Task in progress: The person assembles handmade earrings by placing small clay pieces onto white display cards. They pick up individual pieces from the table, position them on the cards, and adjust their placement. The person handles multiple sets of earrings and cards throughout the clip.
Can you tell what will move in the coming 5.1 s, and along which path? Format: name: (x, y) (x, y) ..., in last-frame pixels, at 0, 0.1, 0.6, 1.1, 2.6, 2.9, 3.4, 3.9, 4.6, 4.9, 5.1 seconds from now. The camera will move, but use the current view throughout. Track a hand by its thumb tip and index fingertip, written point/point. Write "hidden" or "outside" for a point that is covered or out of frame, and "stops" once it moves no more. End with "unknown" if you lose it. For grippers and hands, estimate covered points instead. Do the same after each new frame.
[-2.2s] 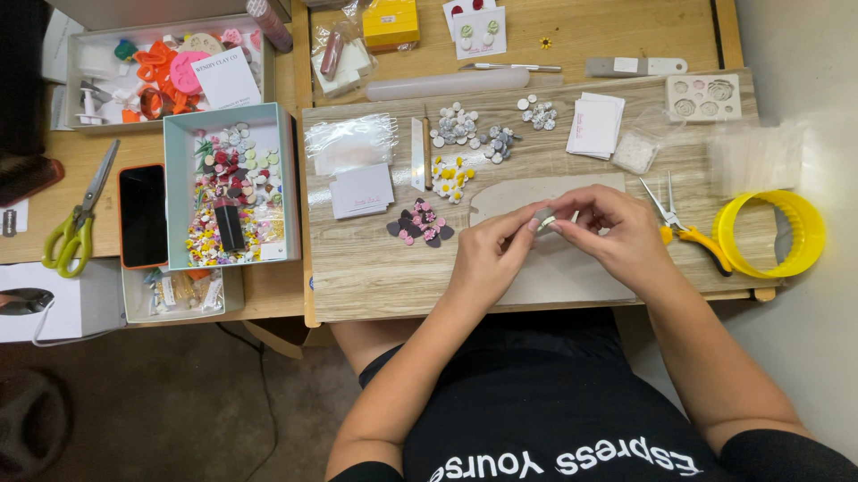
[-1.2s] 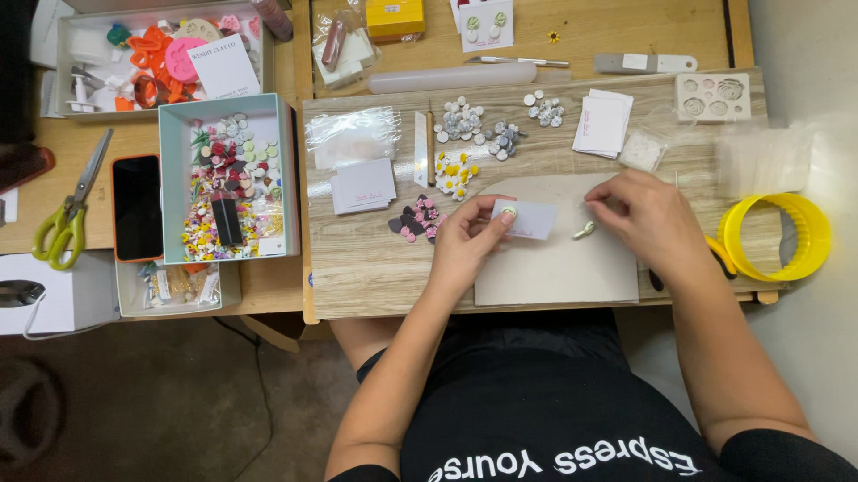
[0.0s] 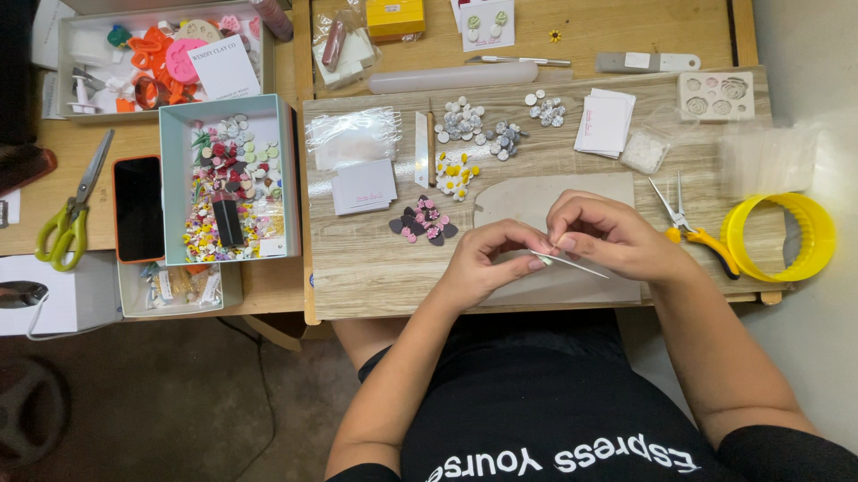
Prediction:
white earring display card: (566, 262) (566, 265) (567, 269) (565, 268) (524, 220) (520, 210) (529, 215) (533, 222) (517, 224) (518, 224) (530, 238)
pale green clay earring: (543, 260) (544, 261) (543, 261) (539, 259) (508, 211) (506, 200) (518, 210) (519, 215) (498, 222) (499, 222) (511, 235)
pale green clay earring: hidden hidden hidden hidden (585, 229) (571, 239) (551, 223) (549, 222) (531, 224) (530, 222) (548, 240)
left hand: (547, 266)/(544, 253) (547, 267)/(544, 254) (544, 265)/(542, 250) (539, 265)/(534, 247) (507, 210)/(502, 200) (519, 210)/(505, 186) (530, 217)/(524, 190) (533, 220)/(529, 197) (525, 219)/(516, 207) (523, 216)/(516, 209) (541, 235)/(534, 221)
right hand: (559, 240)/(554, 243) (559, 240)/(555, 245) (559, 247)/(554, 248) (552, 250)/(548, 250) (591, 232)/(595, 222) (578, 242)/(580, 230) (560, 221)/(561, 215) (563, 217)/(563, 203) (593, 208)/(594, 202) (583, 209)/(592, 205) (575, 214)/(578, 210)

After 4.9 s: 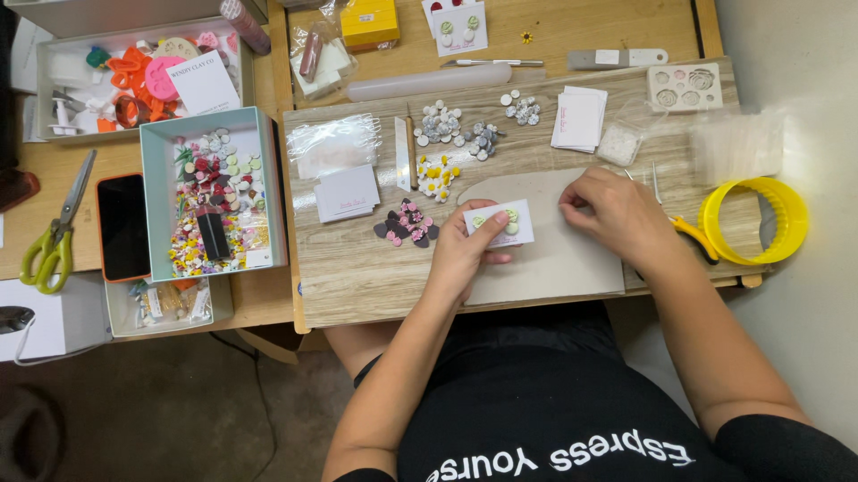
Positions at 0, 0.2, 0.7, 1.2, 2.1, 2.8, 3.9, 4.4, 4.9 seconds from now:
white earring display card: (499, 224) (511, 236) (525, 256) (525, 259) (521, 260) (516, 255) (502, 220) stops
pale green clay earring: (480, 222) (492, 235) (503, 257) (503, 259) (499, 260) (494, 254) (491, 223) (489, 223) (483, 223)
pale green clay earring: (511, 221) (528, 237) (539, 262) (538, 265) (534, 268) (526, 264) (520, 218) (515, 220) (511, 220)
left hand: (503, 215)/(497, 209) (521, 233)/(514, 219) (542, 269)/(536, 256) (540, 270)/(533, 259) (536, 270)/(531, 259) (527, 267)/(518, 253) (497, 230)/(475, 202) (475, 229)/(476, 221) (496, 234)/(488, 213)
right hand: (561, 206)/(570, 201) (553, 211)/(556, 207) (553, 240)/(547, 245) (549, 248)/(547, 251) (546, 247)/(543, 253) (534, 254)/(531, 257) (537, 217)/(536, 209) (533, 218)/(532, 212) (510, 235)/(513, 208)

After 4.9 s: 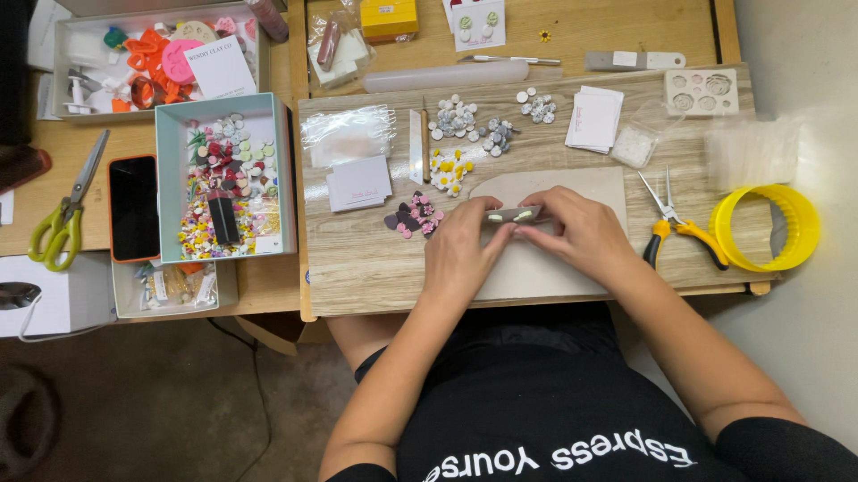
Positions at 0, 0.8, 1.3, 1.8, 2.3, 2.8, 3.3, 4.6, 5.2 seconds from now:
white earring display card: (511, 214) (509, 214) (491, 50) (483, 28) stops
pale green clay earring: (495, 217) (496, 217) (473, 50) (469, 27) stops
pale green clay earring: (523, 216) (525, 212) (505, 45) (494, 23) stops
left hand: (507, 229)/(499, 208) (483, 223)/(485, 217) (462, 51)/(462, 49) (456, 29)/(453, 30) (453, 38)/(445, 27) (493, 125)/(488, 120) (512, 254)/(515, 251) (528, 246)/(528, 244) (527, 244)/(528, 243)
right hand: (520, 231)/(524, 204) (540, 216)/(537, 206) (526, 49)/(521, 43) (506, 31)/(508, 31) (504, 34)/(514, 33) (535, 125)/(537, 118) (592, 211)/(593, 203) (564, 194)/(569, 188) (549, 181)/(556, 176)

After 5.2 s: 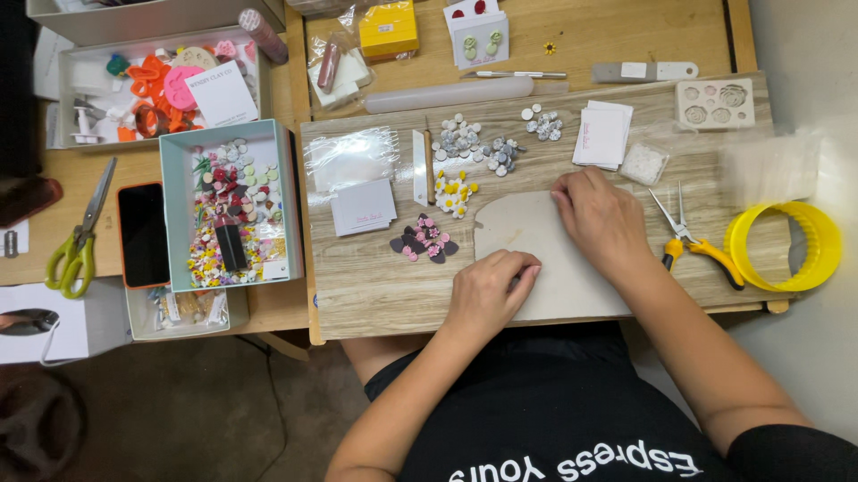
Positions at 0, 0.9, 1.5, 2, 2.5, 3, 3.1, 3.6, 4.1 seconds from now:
left hand: (533, 267)/(534, 266) (531, 267)/(532, 263) (530, 265)/(531, 262) (532, 269)/(533, 266) (537, 257)/(531, 255) (535, 254)/(529, 254) (533, 252)/(528, 253) (545, 216)/(545, 212) (547, 217)/(546, 218)
right hand: (555, 199)/(562, 193) (576, 215)/(561, 199) (575, 217)/(569, 205) (571, 221)/(567, 208) (569, 218)/(566, 206) (568, 220)/(564, 212) (566, 222)/(562, 211) (565, 218)/(564, 205) (582, 152)/(600, 112)

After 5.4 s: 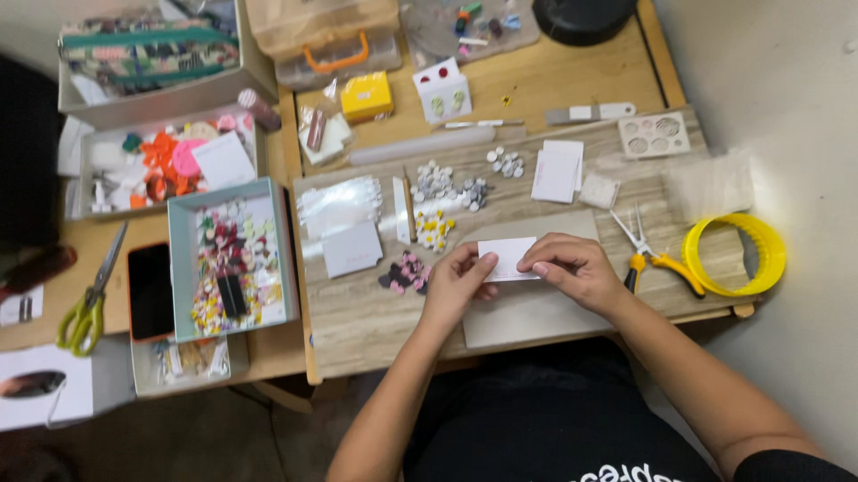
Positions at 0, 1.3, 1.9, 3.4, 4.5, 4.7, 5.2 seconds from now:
white earring display card: (508, 260) (511, 272) (460, 282) (359, 288) (496, 237) stops
pink and black clay earring: hidden hidden hidden (413, 273) (494, 254) stops
left hand: (483, 252)/(493, 251) (493, 272)/(491, 271) (445, 279)/(445, 277) (344, 290)/(347, 289) (480, 240)/(484, 228) stops
right hand: (531, 263)/(523, 267) (526, 263)/(522, 261) (484, 251)/(479, 245) (414, 273)/(417, 266) (499, 247)/(496, 240) stops

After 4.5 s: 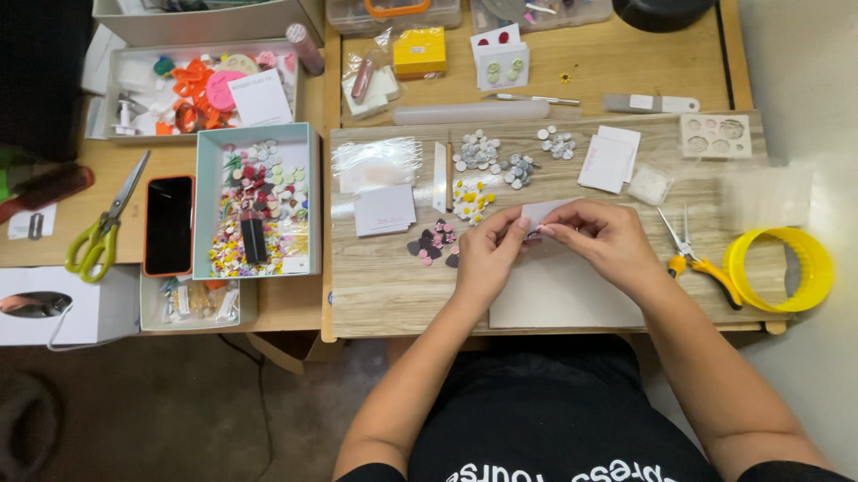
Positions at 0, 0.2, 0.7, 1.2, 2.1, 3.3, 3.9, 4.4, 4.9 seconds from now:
white earring display card: (543, 217) (549, 218) (546, 223) (545, 227) (545, 251) stops
pink and black clay earring: (536, 234) (542, 234) (542, 233) (543, 233) (533, 252) hidden hidden hidden hidden
pink and black clay earring: hidden hidden hidden hidden hidden (423, 265) (434, 255) (408, 250) (413, 254)
left hand: (524, 219)/(529, 207) (532, 220)/(537, 207) (528, 224)/(534, 210) (531, 227)/(537, 214) (513, 243)/(518, 237) (426, 269)/(418, 256) (424, 255)/(423, 251) (403, 249)/(406, 240) (399, 254)/(399, 239)
right hand: (543, 228)/(541, 221) (549, 229)/(548, 221) (546, 228)/(548, 222) (554, 225)/(556, 223) (562, 235)/(558, 227) (445, 247)/(445, 240) (443, 262)/(440, 245) (447, 248)/(451, 244) (441, 245)/(437, 235)

